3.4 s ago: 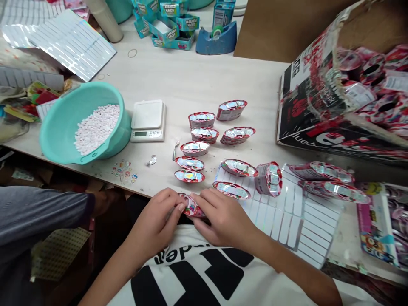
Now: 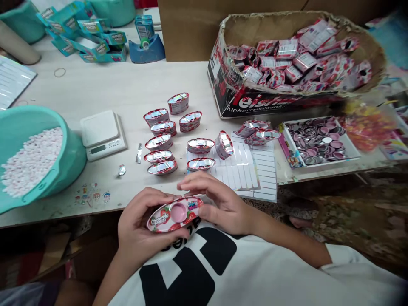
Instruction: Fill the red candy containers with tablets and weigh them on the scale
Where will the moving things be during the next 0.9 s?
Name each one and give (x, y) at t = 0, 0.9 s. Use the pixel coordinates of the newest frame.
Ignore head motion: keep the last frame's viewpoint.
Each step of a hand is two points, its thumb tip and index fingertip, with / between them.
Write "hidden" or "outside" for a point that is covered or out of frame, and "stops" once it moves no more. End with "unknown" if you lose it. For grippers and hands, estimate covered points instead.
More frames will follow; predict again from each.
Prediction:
red oval candy container: (175, 214) (177, 200)
left hand: (188, 230)/(173, 201) (185, 204)/(173, 193)
right hand: (196, 212)/(180, 193) (194, 203)/(187, 187)

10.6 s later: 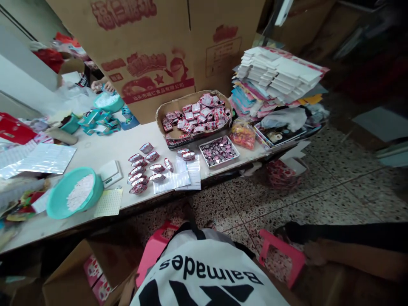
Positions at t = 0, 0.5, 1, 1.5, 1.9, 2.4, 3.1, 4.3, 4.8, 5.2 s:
small thin metal tool: hidden hidden hidden hidden (154, 191) (145, 186) (148, 185) stops

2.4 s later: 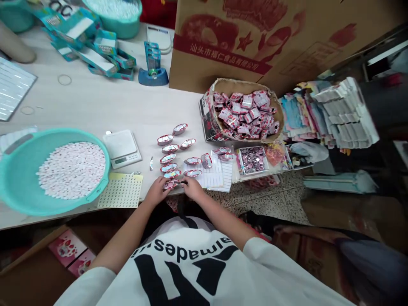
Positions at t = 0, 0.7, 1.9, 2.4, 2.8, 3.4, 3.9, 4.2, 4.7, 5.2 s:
small thin metal tool: (181, 182) (183, 181) (183, 181) (184, 183) (183, 184) (184, 186) (180, 188) stops
right hand: (181, 185)/(179, 183) (180, 184)/(181, 182) (180, 186)/(183, 181) (179, 186)/(183, 182) (180, 185)/(179, 184) (179, 189)/(180, 187) (176, 192)/(177, 189) (196, 201)/(197, 198) (181, 193)/(183, 193) (181, 192)/(182, 192)

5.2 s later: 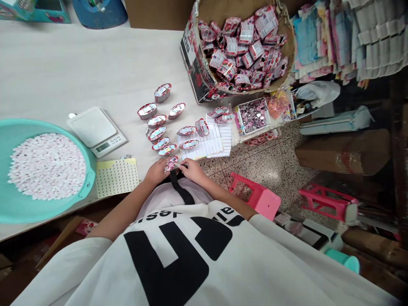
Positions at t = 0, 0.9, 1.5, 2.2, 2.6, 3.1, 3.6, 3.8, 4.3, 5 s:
right hand: (179, 167)/(180, 167) (180, 167)/(179, 170) (175, 164)/(174, 165) (181, 166)/(178, 168) (181, 166)/(179, 168) (181, 168)/(178, 170) (181, 166)/(177, 166) (181, 166)/(177, 167) (177, 174)/(175, 176) (187, 173)/(186, 168)

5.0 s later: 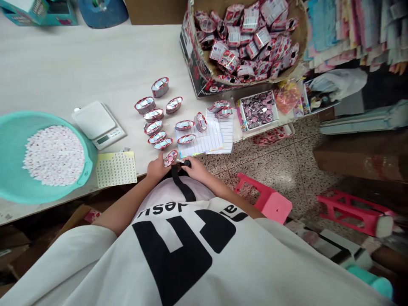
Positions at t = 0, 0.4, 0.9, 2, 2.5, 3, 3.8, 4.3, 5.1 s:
red oval candy container: (170, 158) (171, 157) (171, 157) (171, 158) (173, 158) (173, 157) (171, 159) (152, 141) hidden
small thin metal tool: (181, 161) (179, 164) (177, 161) (177, 162) (179, 161) (180, 161) (181, 162) (185, 147) hidden
left hand: (173, 163)/(163, 152) (171, 163)/(168, 152) (171, 162)/(167, 152) (170, 162)/(168, 152) (171, 164)/(169, 152) (171, 163)/(169, 152) (171, 163)/(169, 153) (159, 154)/(149, 133) unknown
right hand: (182, 167)/(182, 162) (175, 166)/(176, 166) (175, 162)/(174, 167) (176, 161)/(176, 167) (177, 162)/(178, 168) (176, 164)/(179, 168) (177, 162)/(179, 168) (185, 150)/(178, 144) unknown

